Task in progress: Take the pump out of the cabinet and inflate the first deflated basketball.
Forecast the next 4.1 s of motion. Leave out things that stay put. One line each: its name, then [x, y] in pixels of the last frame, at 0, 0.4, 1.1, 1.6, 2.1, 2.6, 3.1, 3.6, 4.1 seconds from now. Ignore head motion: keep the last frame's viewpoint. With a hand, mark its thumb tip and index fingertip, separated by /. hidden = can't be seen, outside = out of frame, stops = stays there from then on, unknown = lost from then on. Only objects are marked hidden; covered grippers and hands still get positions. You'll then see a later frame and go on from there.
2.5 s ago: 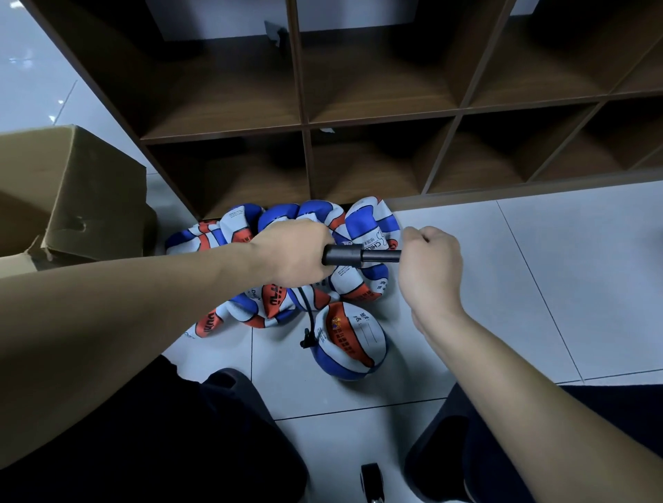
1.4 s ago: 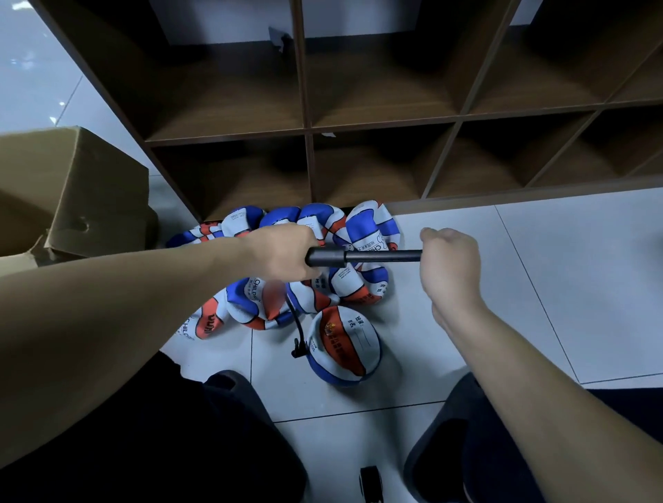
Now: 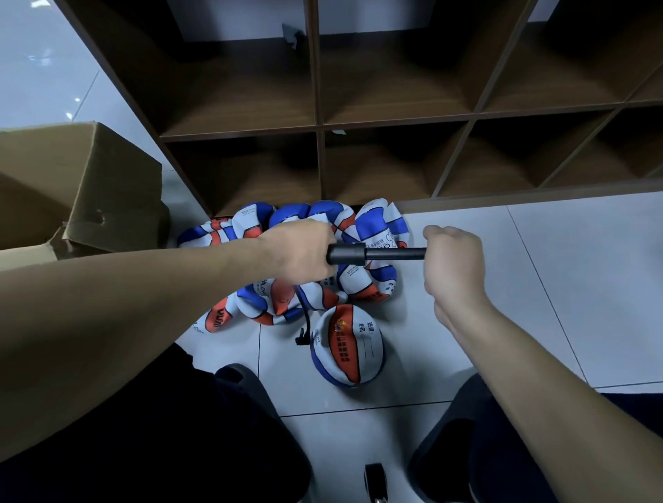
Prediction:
black hand pump: [347, 254] [362, 259] [340, 252] [357, 257] [371, 262] [345, 256] [366, 261] [354, 255] [353, 259]
left hand: [326, 265]/[315, 267] [341, 268]/[332, 270] [325, 266]/[309, 266] [336, 262]/[326, 266] [348, 270]/[339, 271] [326, 263]/[316, 268] [345, 267]/[337, 269] [332, 262]/[321, 268] [331, 268]/[323, 269]
right hand: [428, 242]/[439, 255] [407, 237]/[414, 259] [439, 240]/[457, 241] [414, 246]/[420, 258] [396, 245]/[403, 257] [435, 238]/[454, 254] [410, 239]/[411, 262] [427, 240]/[437, 247] [418, 246]/[431, 258]

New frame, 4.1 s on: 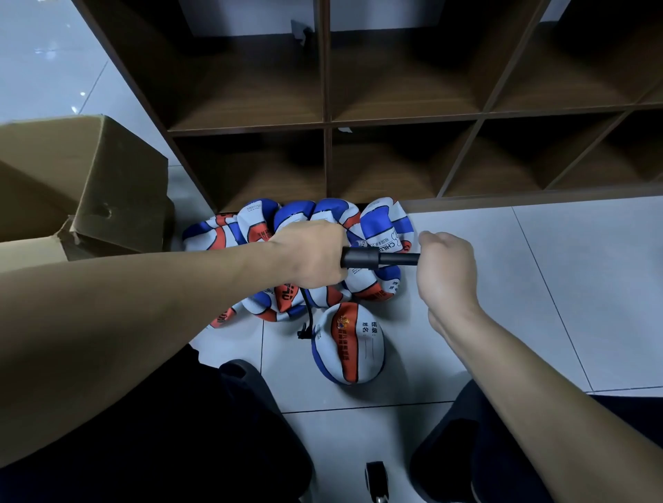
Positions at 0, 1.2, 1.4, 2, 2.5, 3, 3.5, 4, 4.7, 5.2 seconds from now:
black hand pump: [359, 257] [356, 256] [362, 260] [383, 268] [350, 259] [372, 268] [359, 258] [358, 257] [374, 262] [340, 259]
left hand: [338, 265]/[329, 266] [351, 259]/[329, 265] [353, 262]/[333, 267] [367, 272]/[351, 274] [333, 263]/[322, 267] [348, 270]/[339, 271] [339, 266]/[328, 270] [335, 263]/[326, 266] [349, 269]/[341, 271] [324, 270]/[310, 271]
right hand: [425, 244]/[439, 257] [433, 242]/[438, 255] [420, 247]/[430, 263] [412, 257]/[417, 267] [433, 257]/[437, 266] [404, 253]/[399, 267] [424, 249]/[431, 262] [433, 246]/[438, 261] [407, 242]/[404, 260] [441, 250]/[453, 262]

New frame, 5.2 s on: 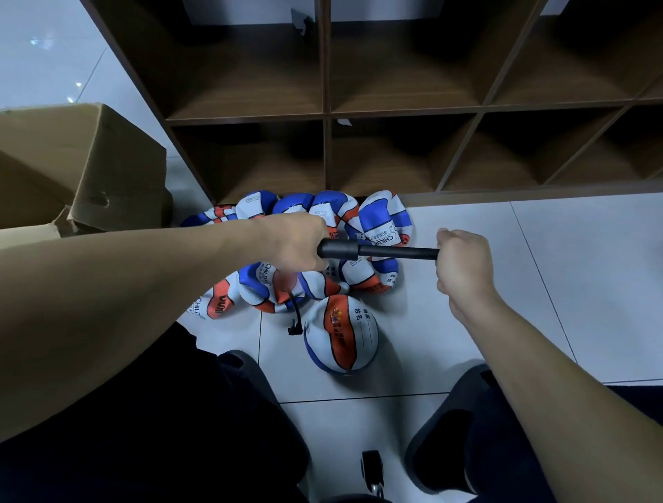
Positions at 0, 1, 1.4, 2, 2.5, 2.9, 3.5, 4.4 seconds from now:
black hand pump: [339, 249] [379, 257] [345, 248] [374, 252] [364, 245] [354, 245] [373, 249] [362, 244]
left hand: [322, 260]/[309, 261] [352, 262]/[346, 263] [328, 254]/[316, 257] [352, 255]/[342, 256] [343, 252]/[332, 256] [333, 250]/[325, 253] [348, 254]/[341, 255] [341, 250]/[331, 255]
right hand: [439, 241]/[451, 253] [412, 251]/[417, 256] [444, 249]/[456, 253] [417, 237]/[418, 255] [433, 239]/[447, 243] [441, 238]/[454, 245] [408, 220]/[410, 249] [429, 226]/[435, 244]

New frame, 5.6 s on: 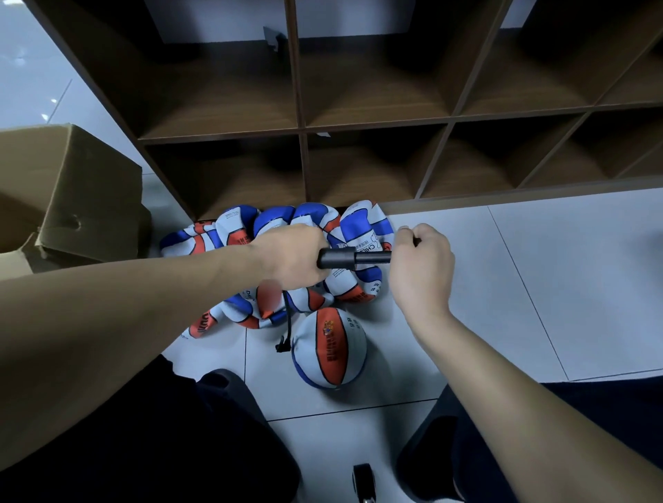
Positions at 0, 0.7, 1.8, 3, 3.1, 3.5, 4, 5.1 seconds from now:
black hand pump: [337, 258] [350, 255] [347, 263] [348, 265] [349, 264] [326, 257] [342, 266] [320, 262]
left hand: [323, 264]/[311, 270] [332, 263]/[319, 268] [328, 268]/[319, 272] [326, 272]/[318, 274] [325, 270]/[319, 273] [306, 267]/[297, 271] [321, 271]/[313, 276] [301, 273]/[291, 274]
right hand: [411, 234]/[414, 256] [386, 234]/[393, 256] [376, 239]/[378, 264] [379, 242]/[377, 266] [379, 243]/[378, 265] [432, 253]/[450, 252] [406, 253]/[404, 269] [411, 242]/[428, 258]

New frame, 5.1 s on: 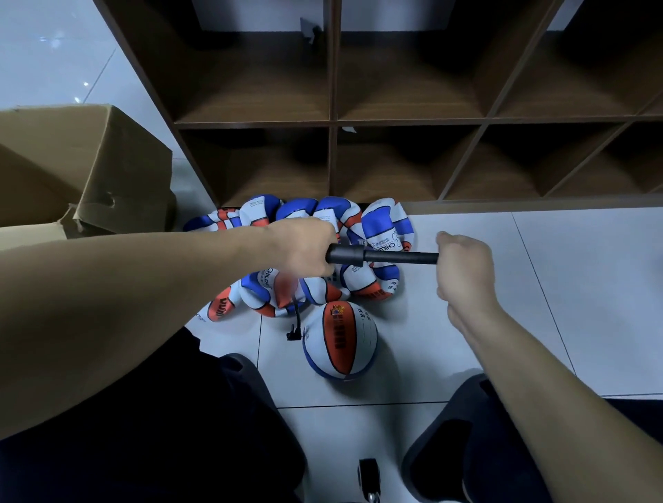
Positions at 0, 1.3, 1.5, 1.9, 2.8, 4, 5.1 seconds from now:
black hand pump: [346, 254] [346, 251] [352, 253] [369, 263] [348, 254] [361, 250] [365, 263]
left hand: [326, 264]/[315, 264] [329, 258]/[316, 260] [332, 258]/[323, 262] [345, 267]/[337, 269] [327, 263]/[319, 264] [337, 257]/[328, 259] [344, 265]/[336, 265]
right hand: [439, 241]/[457, 257] [449, 245]/[460, 255] [432, 244]/[439, 265] [408, 248]/[410, 268] [445, 237]/[455, 260] [453, 238]/[464, 258] [394, 234]/[383, 260]

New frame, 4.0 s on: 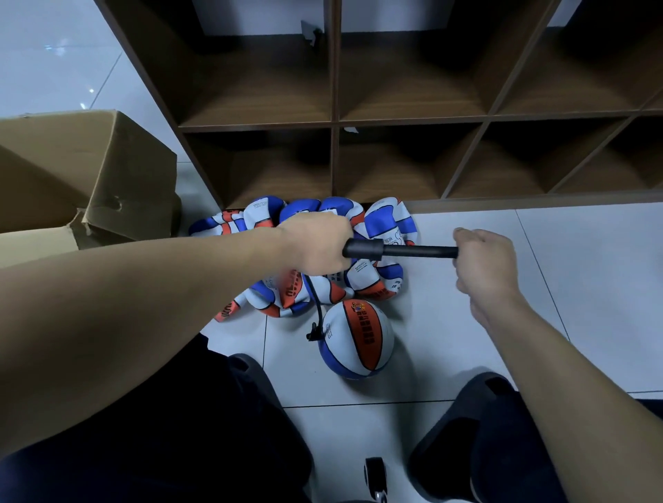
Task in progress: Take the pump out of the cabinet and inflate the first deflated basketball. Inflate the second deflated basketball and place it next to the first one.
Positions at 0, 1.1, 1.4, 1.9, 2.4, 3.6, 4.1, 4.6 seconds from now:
black hand pump: [364, 249] [369, 262] [361, 249] [330, 248] [341, 295] [366, 270] [385, 193] [349, 198]
red, white and blue basketball: [356, 338] [356, 338] [356, 338] [356, 333] [382, 336] [388, 332] [469, 260] [462, 217]
left hand: [340, 256]/[331, 258] [348, 265]/[339, 264] [341, 256]/[332, 257] [309, 261]/[301, 262] [339, 314]/[327, 313] [363, 292]/[350, 288] [382, 226]/[369, 212] [348, 226]/[341, 213]
right hand: [455, 236]/[467, 255] [396, 232]/[386, 258] [411, 261]/[393, 277] [348, 374]/[343, 304] [360, 366]/[380, 300] [368, 372]/[387, 292] [444, 295]/[468, 230] [457, 248]/[459, 207]

